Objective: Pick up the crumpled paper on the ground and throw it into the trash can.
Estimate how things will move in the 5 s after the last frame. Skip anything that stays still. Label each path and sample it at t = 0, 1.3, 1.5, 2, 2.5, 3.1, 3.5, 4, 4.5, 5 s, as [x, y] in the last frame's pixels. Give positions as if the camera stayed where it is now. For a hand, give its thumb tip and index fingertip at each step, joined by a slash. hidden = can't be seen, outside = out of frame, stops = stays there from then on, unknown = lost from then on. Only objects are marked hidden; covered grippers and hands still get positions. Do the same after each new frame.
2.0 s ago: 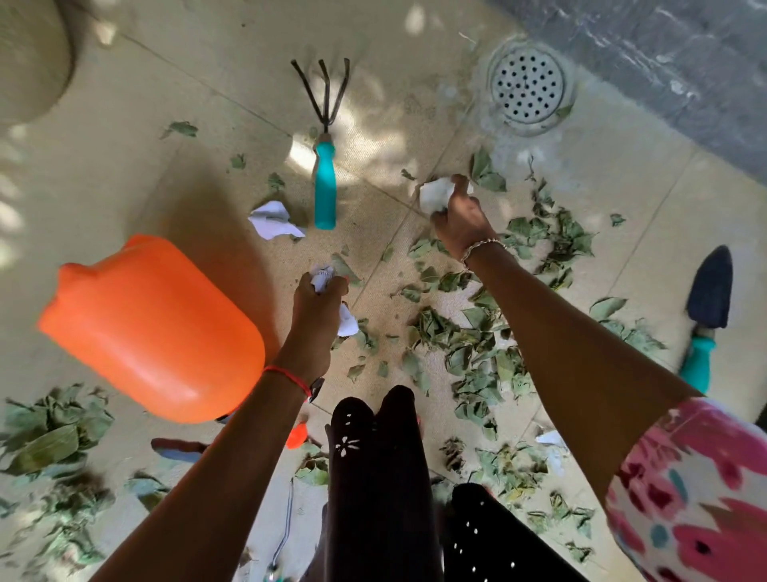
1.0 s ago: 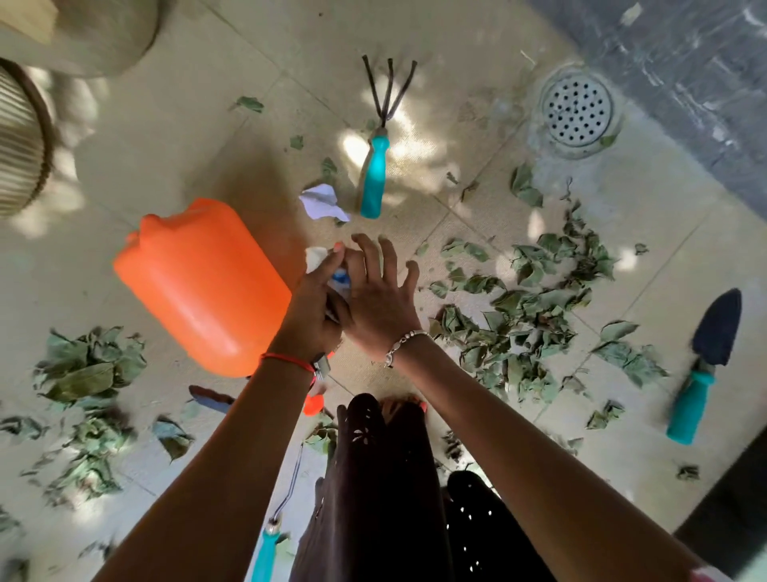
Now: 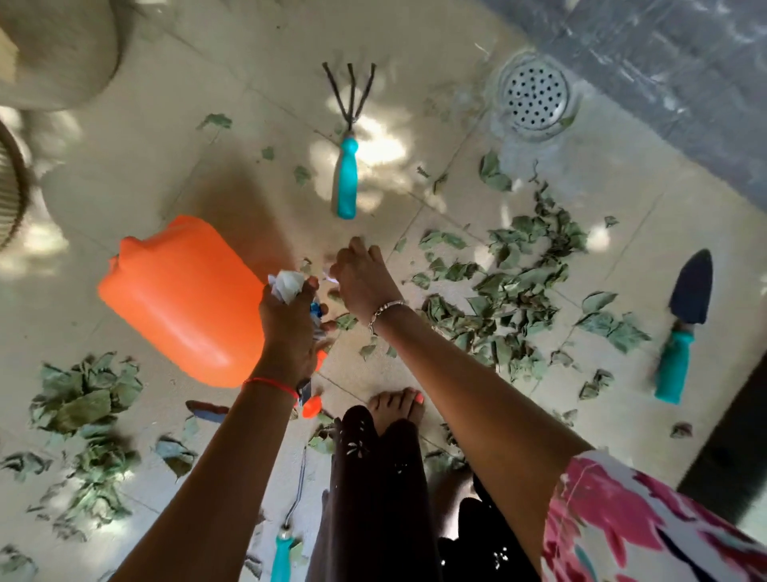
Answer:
bunch of crumpled pale paper: [314, 319] [458, 347] [460, 369] [433, 458] outside hidden hidden hidden hidden hidden
crumpled white and blue paper: [289, 284] [463, 338] [468, 361] [446, 449] outside hidden hidden hidden hidden hidden
left hand: [313, 277]/[303, 278] [478, 349]/[460, 332] [482, 373]/[474, 351] [466, 473]/[439, 428] outside/[417, 560] unknown
right hand: [344, 273]/[328, 262] [538, 396]/[531, 386] [529, 417]/[527, 415] [533, 501]/[561, 555] outside unknown

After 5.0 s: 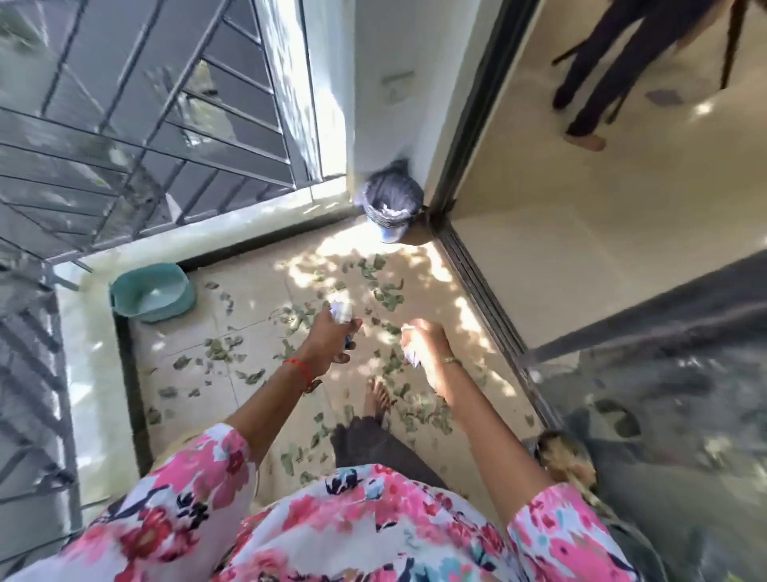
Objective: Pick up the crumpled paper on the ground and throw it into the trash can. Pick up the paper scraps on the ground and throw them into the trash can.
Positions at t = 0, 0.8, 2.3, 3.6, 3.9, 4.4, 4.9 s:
bunch of crumpled pale paper: [339, 313] [331, 154] hidden hidden hidden hidden hidden
crumpled white and blue paper: [343, 310] [333, 151] hidden hidden hidden hidden hidden
crumpled lavender paper: [411, 346] [373, 163] [383, 180] hidden hidden hidden hidden
left hand: [358, 323]/[352, 321] [344, 157]/[340, 150] [368, 198]/[368, 194] [260, 447]/[247, 451] [277, 486]/[267, 502] [285, 488]/[291, 520] [297, 438]/[307, 464]
right hand: [408, 334]/[398, 335] [366, 156]/[365, 155] [372, 195]/[377, 199] [237, 401]/[225, 414] [232, 452]/[223, 469] [225, 476]/[212, 516] [243, 435]/[235, 464]

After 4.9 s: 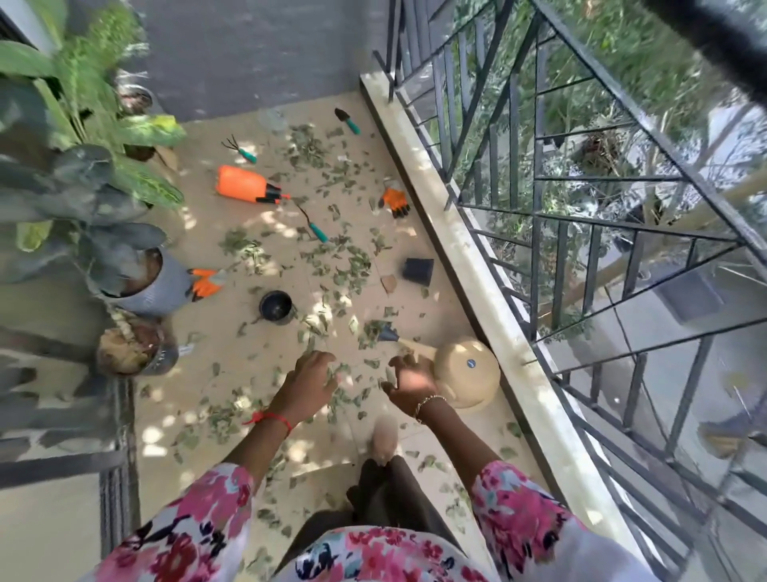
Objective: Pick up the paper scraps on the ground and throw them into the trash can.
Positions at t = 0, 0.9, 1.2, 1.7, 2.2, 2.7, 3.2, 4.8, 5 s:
small white paper scraps: hidden hidden hidden [342, 156] [342, 156] [342, 156] [340, 161] outside [231, 6]
left hand: [337, 374]/[333, 354] [294, 341]/[300, 323] [292, 243]/[299, 242] [276, 144]/[279, 154] [282, 80]/[285, 84] [319, 111]/[320, 114] [321, 158]/[321, 158] [244, 17]/[236, 31] [250, 40]/[239, 48]
right hand: [384, 382]/[392, 361] [341, 333]/[347, 318] [344, 242]/[350, 239] [336, 154]/[342, 158] [341, 76]/[342, 83] [347, 112]/[346, 117] [346, 160]/[340, 159] outside [236, 5]/outside

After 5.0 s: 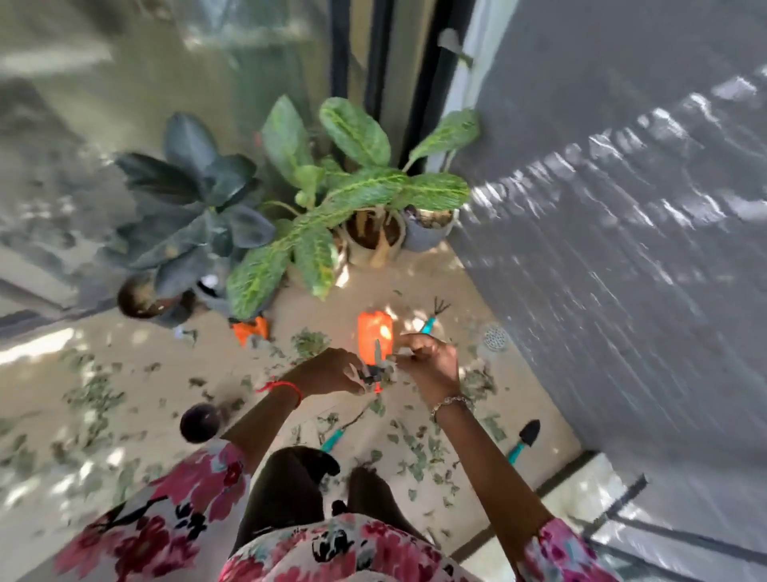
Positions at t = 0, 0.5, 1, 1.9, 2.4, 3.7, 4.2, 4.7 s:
small white paper scraps: [393, 358] [29, 403] outside outside outside hidden hidden hidden
left hand: [361, 392]/[361, 371] outside outside outside outside outside outside outside
right hand: [397, 365]/[399, 343] [53, 403]/[33, 394] outside outside outside outside outside outside

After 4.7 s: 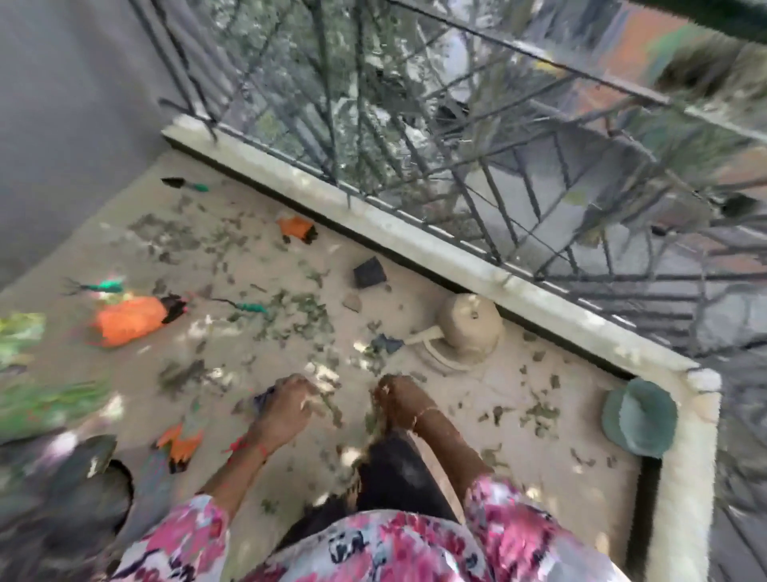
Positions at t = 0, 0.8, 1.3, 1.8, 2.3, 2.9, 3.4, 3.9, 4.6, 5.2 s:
brown cardboard scrap: [352, 302] [352, 302] [352, 302] [352, 302] [352, 302] [352, 302] [351, 303] [352, 307] [365, 310] [438, 449]
left hand: [306, 408]/[314, 399] [247, 266]/[251, 259] [166, 218]/[171, 215] [132, 196]/[133, 193] [220, 222]/[227, 222] [305, 294]/[311, 292] [329, 320]/[331, 312] [331, 309]/[331, 301] [357, 295]/[361, 296] [436, 435]/[441, 427]
right hand: [378, 391]/[383, 398] [308, 227]/[320, 235] [233, 178]/[243, 183] [188, 150]/[199, 156] [283, 199]/[287, 207] [352, 283]/[359, 283] [349, 308]/[356, 295] [353, 301]/[353, 305] [367, 308]/[368, 306] [447, 460]/[450, 460]

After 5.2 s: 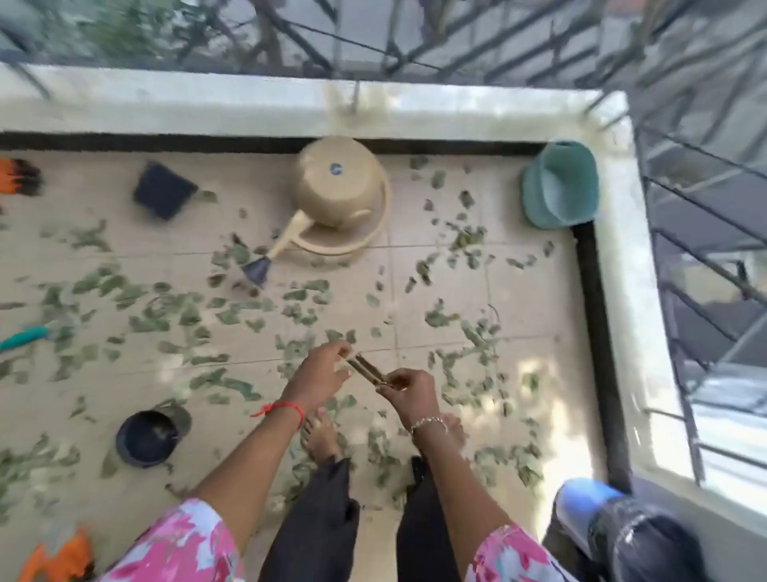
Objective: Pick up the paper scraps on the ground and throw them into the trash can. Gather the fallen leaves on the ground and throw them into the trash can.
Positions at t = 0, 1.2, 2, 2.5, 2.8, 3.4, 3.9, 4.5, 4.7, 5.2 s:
brown cardboard scrap: [367, 370] [624, 533] [624, 533] hidden hidden hidden hidden hidden hidden hidden
bunch of fallen green leaves: [485, 384] [485, 384] [485, 384] [485, 384] [485, 407] [489, 377] [473, 363] [456, 364] stops
left hand: [348, 369]/[350, 353] [570, 489]/[569, 478] [513, 479]/[515, 465] [458, 439]/[470, 421] [474, 417]/[486, 395] [499, 397]/[509, 373] [480, 363]/[481, 335] [481, 363]/[488, 343] [484, 361]/[491, 338] [491, 351]/[497, 334]
right hand: [378, 391]/[382, 385] [646, 553]/[649, 560] [572, 502]/[574, 494] [480, 481]/[495, 499] [490, 436]/[506, 447] [505, 394]/[513, 389] [505, 371]/[520, 367] [482, 362]/[490, 350] [495, 353]/[510, 345] [526, 347]/[539, 342]

